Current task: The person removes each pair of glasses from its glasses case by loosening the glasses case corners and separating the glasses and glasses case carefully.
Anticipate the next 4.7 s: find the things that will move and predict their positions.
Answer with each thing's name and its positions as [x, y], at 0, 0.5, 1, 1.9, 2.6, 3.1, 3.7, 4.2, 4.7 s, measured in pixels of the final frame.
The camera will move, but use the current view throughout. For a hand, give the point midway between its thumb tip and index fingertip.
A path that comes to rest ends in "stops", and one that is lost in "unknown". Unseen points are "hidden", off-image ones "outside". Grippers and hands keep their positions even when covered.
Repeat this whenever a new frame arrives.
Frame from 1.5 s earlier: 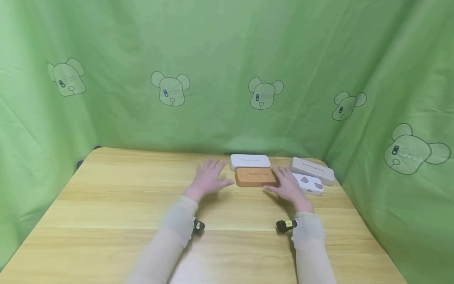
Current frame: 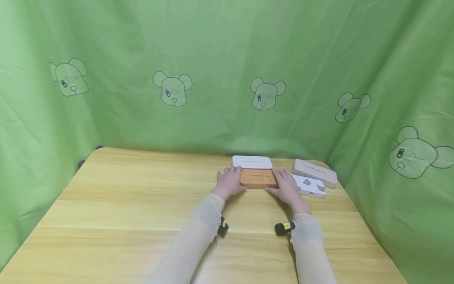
orange glasses case: [258, 177] [259, 178] [258, 179] [265, 178] [279, 186] [292, 194] [303, 203] [310, 211] [312, 214]
left hand: [255, 178] [254, 179] [253, 179] [260, 178] [272, 184] [284, 192] [294, 200] [299, 207] [301, 211]
right hand: [279, 177] [280, 178] [279, 178] [287, 179] [301, 186] [314, 195] [325, 204] [330, 211] [331, 213]

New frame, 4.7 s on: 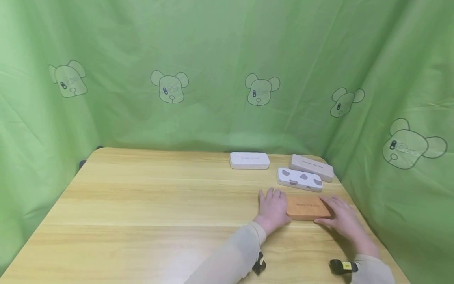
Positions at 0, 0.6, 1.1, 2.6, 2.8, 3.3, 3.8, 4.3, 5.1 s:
right hand: [327, 207] [328, 207] [323, 207] [316, 204] [317, 202] [319, 198] [319, 197] [320, 195] [321, 189]

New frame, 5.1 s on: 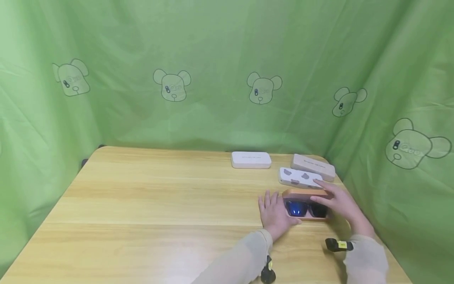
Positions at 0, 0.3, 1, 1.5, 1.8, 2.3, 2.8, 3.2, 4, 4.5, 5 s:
black sunglasses with blue lenses: [308, 208] [308, 208] [308, 208] [308, 208] [308, 208] [307, 209] [308, 209] [308, 209] [309, 208] [312, 207] [317, 208]
right hand: [323, 189] [325, 189] [324, 193] [323, 199] [321, 204] [319, 204] [319, 205] [319, 205] [320, 205] [323, 204] [328, 206]

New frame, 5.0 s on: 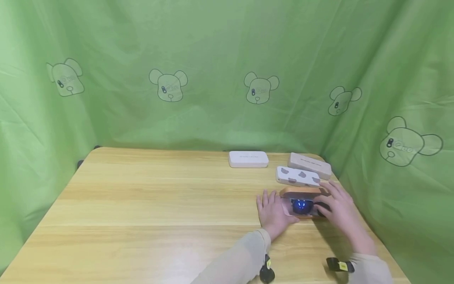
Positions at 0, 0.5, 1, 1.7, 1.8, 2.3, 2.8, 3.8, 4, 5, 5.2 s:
black sunglasses with blue lenses: [314, 206] [320, 211] [320, 219] [320, 230] stops
right hand: [325, 203] [331, 208] [330, 215] [330, 225] [330, 225] [329, 225] [329, 220] [328, 202] [325, 198] [317, 184] [317, 183]

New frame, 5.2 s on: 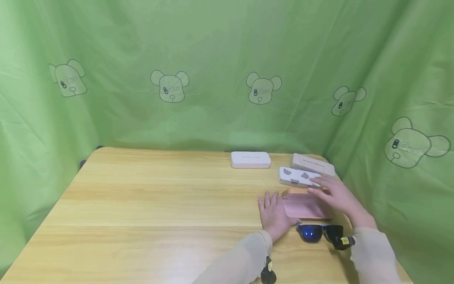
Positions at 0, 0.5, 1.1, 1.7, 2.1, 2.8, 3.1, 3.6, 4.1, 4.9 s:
right hand: [320, 185] [319, 189] [319, 190] [320, 194] [321, 195] [322, 197] [322, 197] [322, 199] [319, 203] [319, 204]

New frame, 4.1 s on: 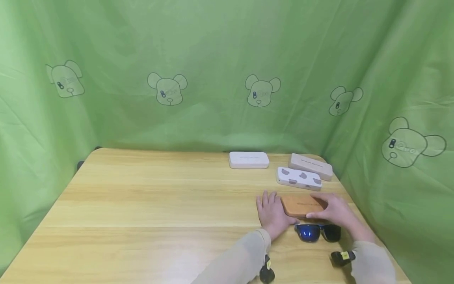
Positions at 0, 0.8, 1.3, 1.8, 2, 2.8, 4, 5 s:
left hand: [300, 208] [300, 208] [300, 207] [300, 206] [300, 205] [297, 191] [303, 167] [305, 165]
right hand: [318, 203] [318, 204] [319, 203] [320, 195] [324, 191] [327, 177] [333, 168] [330, 169]

